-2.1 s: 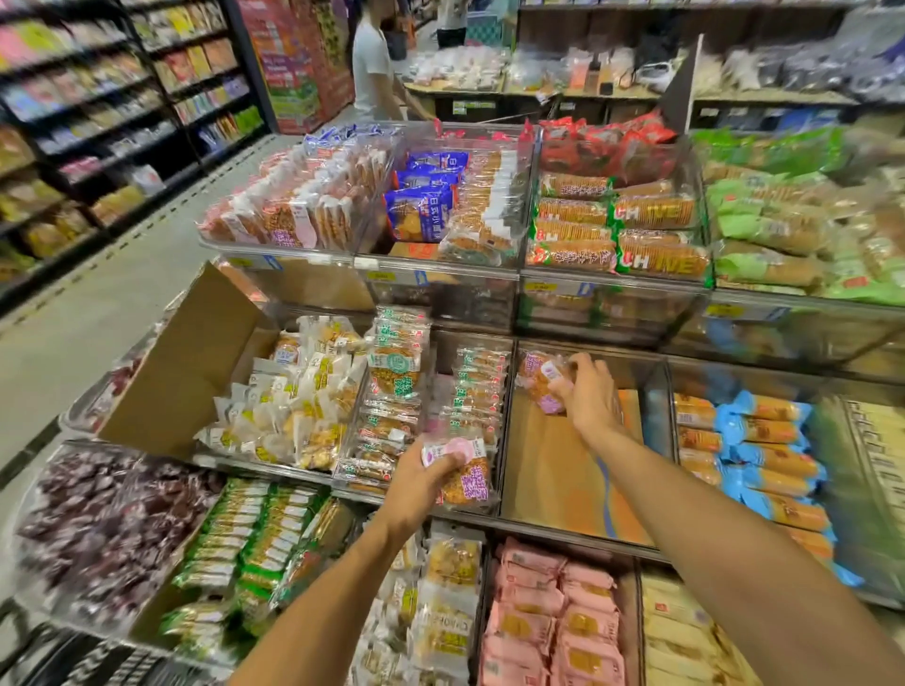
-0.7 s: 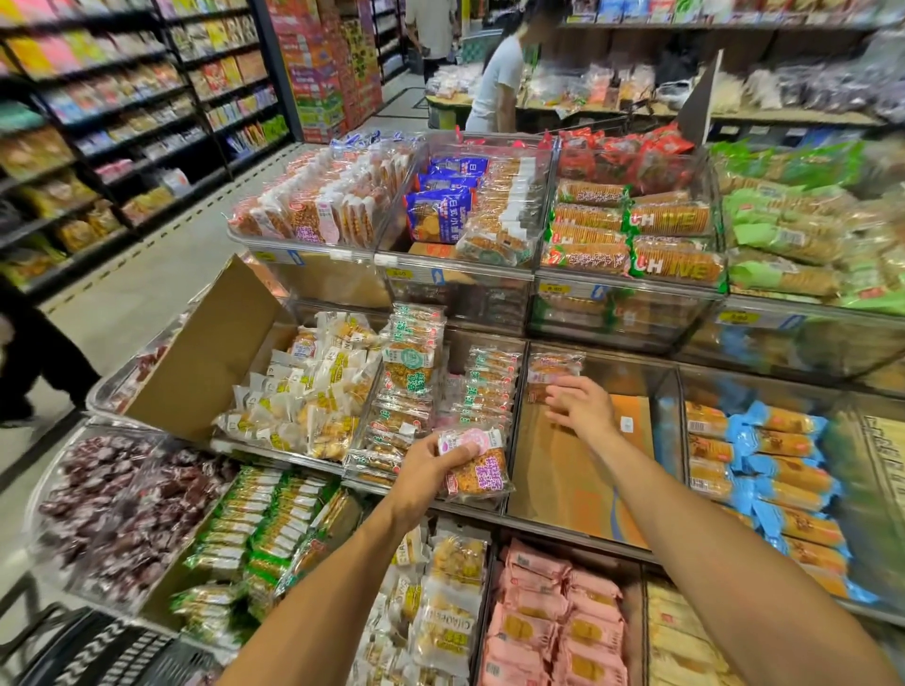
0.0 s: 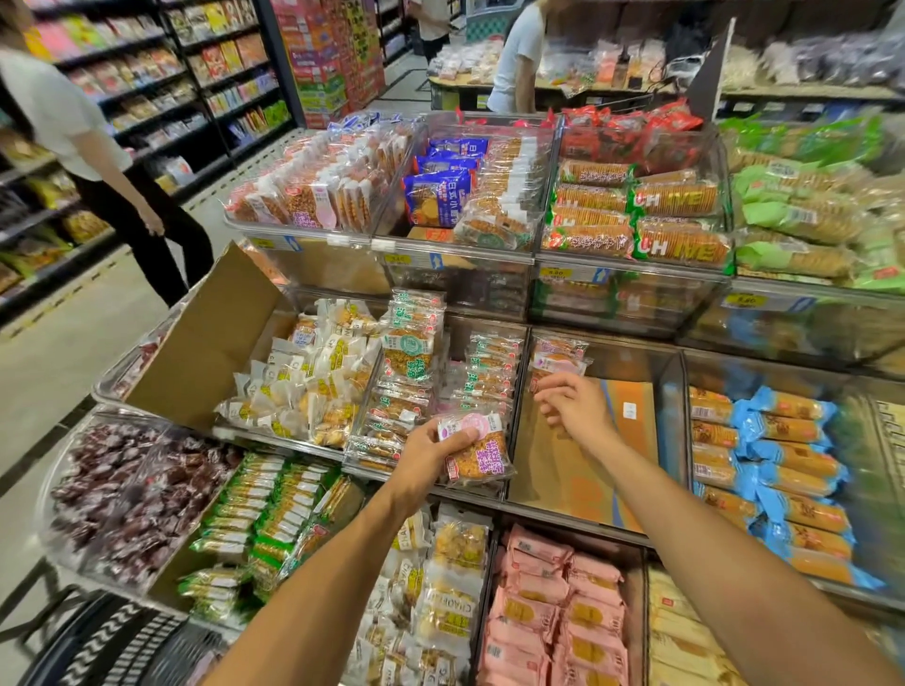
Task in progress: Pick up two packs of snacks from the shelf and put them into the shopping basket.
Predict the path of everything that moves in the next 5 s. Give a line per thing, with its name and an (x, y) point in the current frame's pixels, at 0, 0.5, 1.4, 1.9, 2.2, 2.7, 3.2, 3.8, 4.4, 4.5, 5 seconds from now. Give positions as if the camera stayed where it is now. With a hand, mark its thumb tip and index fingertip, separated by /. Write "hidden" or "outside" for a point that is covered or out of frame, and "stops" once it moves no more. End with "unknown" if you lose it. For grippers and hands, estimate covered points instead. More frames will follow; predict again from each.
pink and purple snack pack: (475, 448) (481, 449) (553, 390) stops
left hand: (477, 432)/(473, 425) (476, 433)/(475, 426) (471, 446)/(469, 447) (472, 431)/(476, 432) (463, 355)/(453, 350) (223, 394)/(199, 367) outside outside outside outside outside
right hand: (551, 394)/(541, 390) (494, 440)/(501, 445) (550, 383)/(586, 369) (565, 387)/(596, 379) (567, 344)/(581, 327) (346, 353)/(377, 323) outside outside outside/(37, 655) outside/(78, 663) outside/(196, 676)

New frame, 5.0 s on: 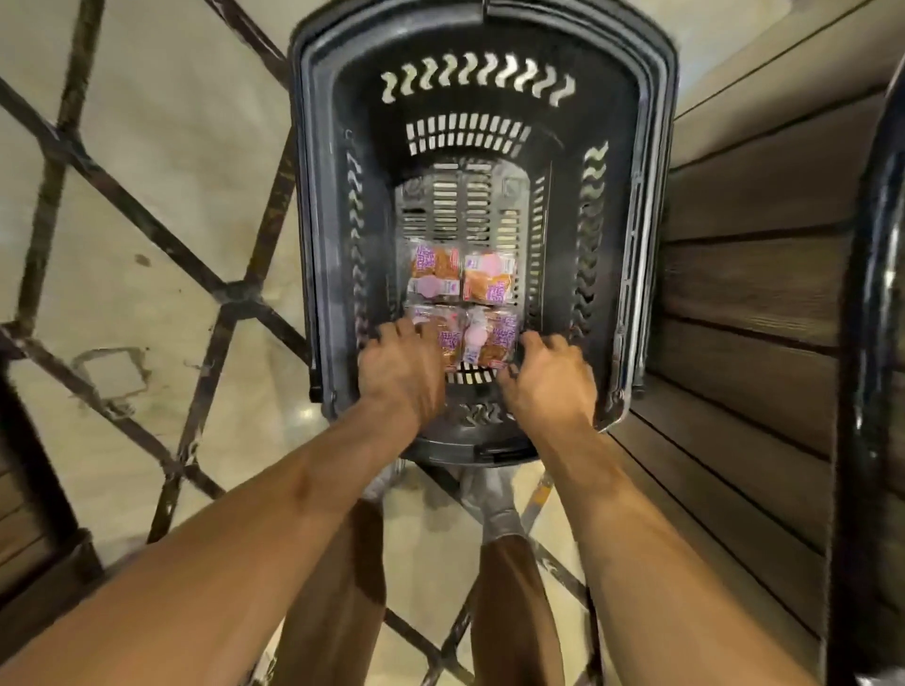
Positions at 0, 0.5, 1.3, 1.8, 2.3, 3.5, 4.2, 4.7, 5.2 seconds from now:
pink and purple snack pack: (491, 337) (489, 334) (490, 331) (537, 326) hidden hidden hidden hidden hidden
pink and purple snack pack: (438, 335) (434, 336) (446, 354) (445, 338) hidden hidden hidden hidden hidden
left hand: (428, 369)/(415, 332) (429, 342)/(397, 320) (443, 353)/(423, 341) (432, 341)/(409, 324) unknown
right hand: (502, 367)/(527, 338) (485, 335)/(518, 336) (480, 340)/(510, 335) (528, 331)/(558, 335) unknown

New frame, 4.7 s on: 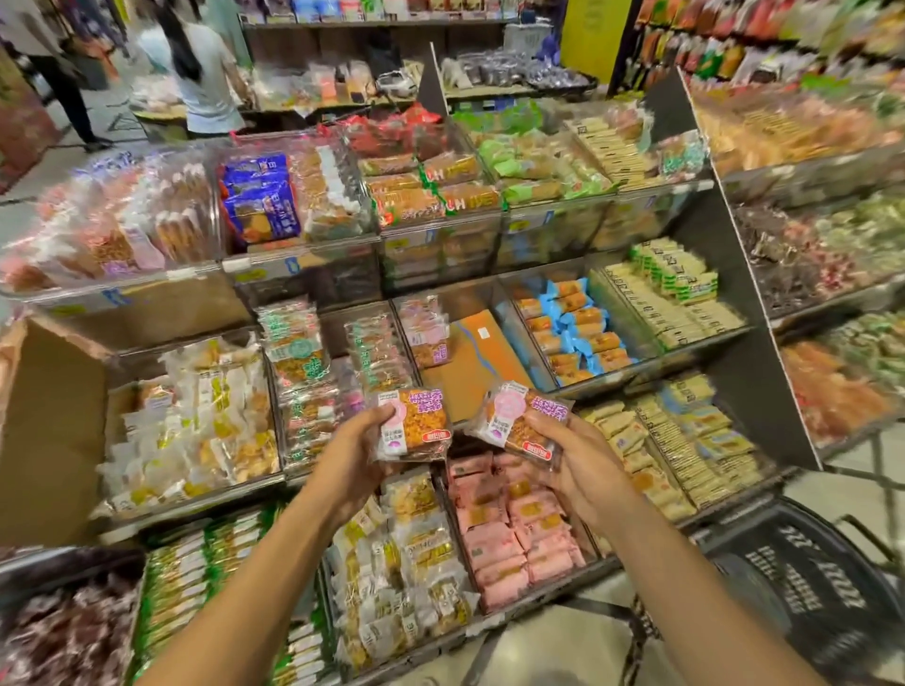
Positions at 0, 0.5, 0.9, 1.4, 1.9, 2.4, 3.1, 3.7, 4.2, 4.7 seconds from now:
pink and purple snack pack: (523, 421) (489, 358) (436, 341) (440, 354) (437, 346) (446, 325) stops
pink and purple snack pack: (413, 423) (399, 394) (406, 394) (405, 400) (405, 399) (411, 395) (461, 345) (448, 369) (447, 356) (443, 351)
left hand: (398, 412)/(406, 414) (380, 400)/(392, 404) (393, 391)/(396, 408) (382, 409)/(385, 412) (380, 407)/(385, 410) (391, 404)/(393, 410) (376, 397)/(393, 401) (378, 405)/(391, 405) stops
right hand: (527, 415)/(525, 412) (481, 366)/(497, 358) (434, 359)/(426, 330) (433, 352)/(466, 330) (439, 366)/(449, 352) (436, 361)/(445, 372) (466, 370)/(467, 367) (447, 393)/(458, 375) (433, 366)/(456, 349) (435, 373)/(448, 342)

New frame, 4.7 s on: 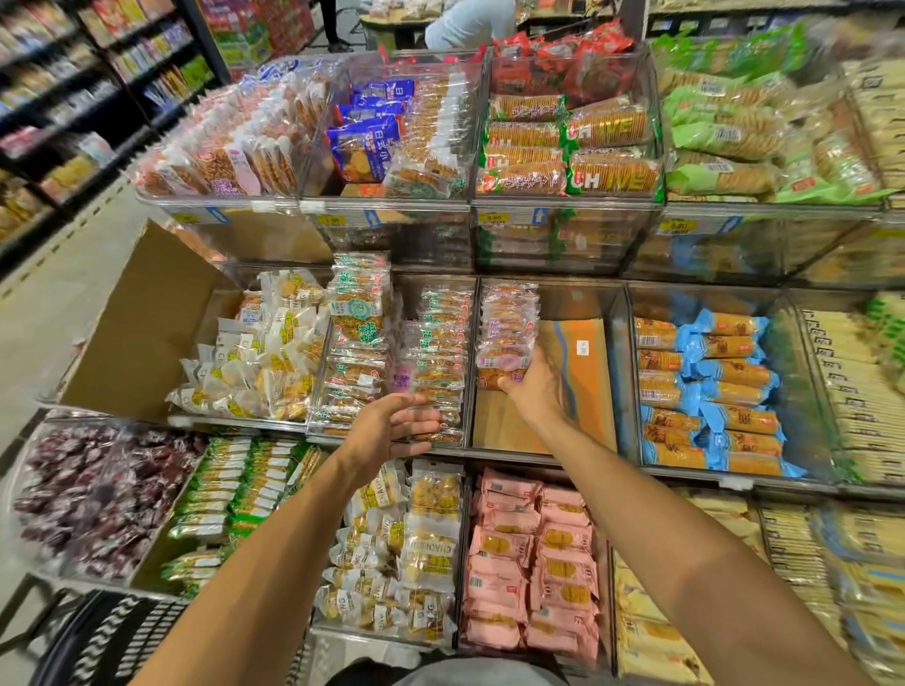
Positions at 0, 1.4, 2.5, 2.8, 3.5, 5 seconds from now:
pink and purple snack pack: hidden hidden (246, 660) (246, 660) (246, 660) (215, 650)
left hand: (409, 399)/(427, 401) (94, 419)/(78, 399) outside outside outside outside
right hand: (496, 380)/(528, 348) (217, 345)/(251, 312) outside outside outside/(163, 667) (216, 659)/(216, 647)

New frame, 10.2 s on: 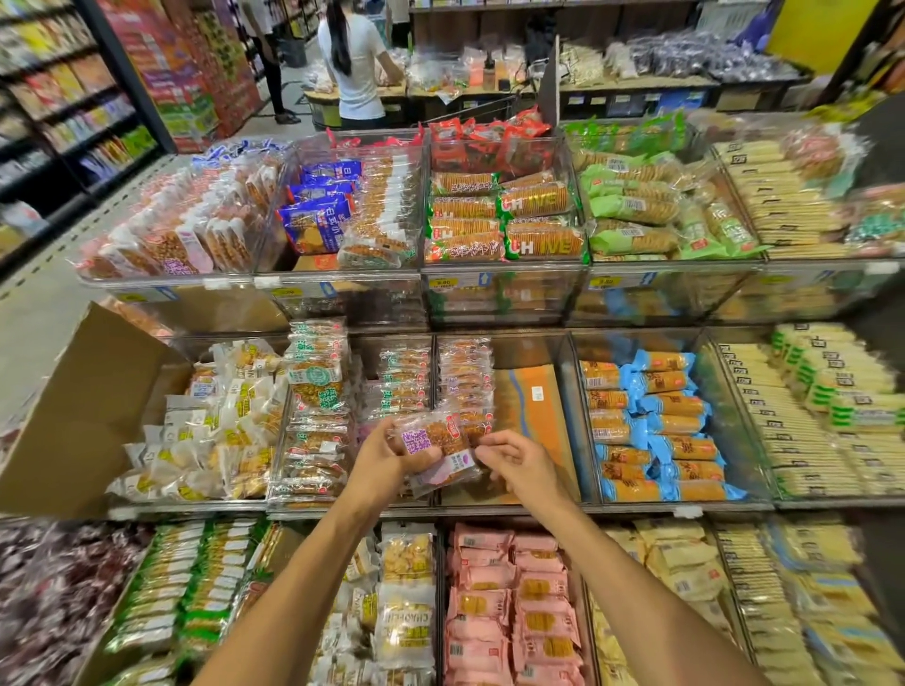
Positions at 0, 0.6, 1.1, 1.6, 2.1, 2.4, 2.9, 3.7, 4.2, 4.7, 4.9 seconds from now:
pink and purple snack pack: (436, 450) (472, 451) (467, 461) (464, 460) (469, 467) (469, 467) (469, 467) hidden hidden hidden hidden
left hand: (440, 456)/(414, 426) (465, 461)/(452, 434) (445, 465)/(430, 420) (451, 463)/(427, 414) (434, 417)/(409, 392) (407, 368)/(378, 354) (215, 393)/(172, 373) outside outside outside outside
right hand: (478, 451)/(480, 447) (490, 469)/(495, 448) (467, 472)/(496, 422) (462, 469)/(495, 423) (490, 422)/(515, 391) (476, 368)/(494, 343) (301, 356)/(328, 322) outside outside outside outside

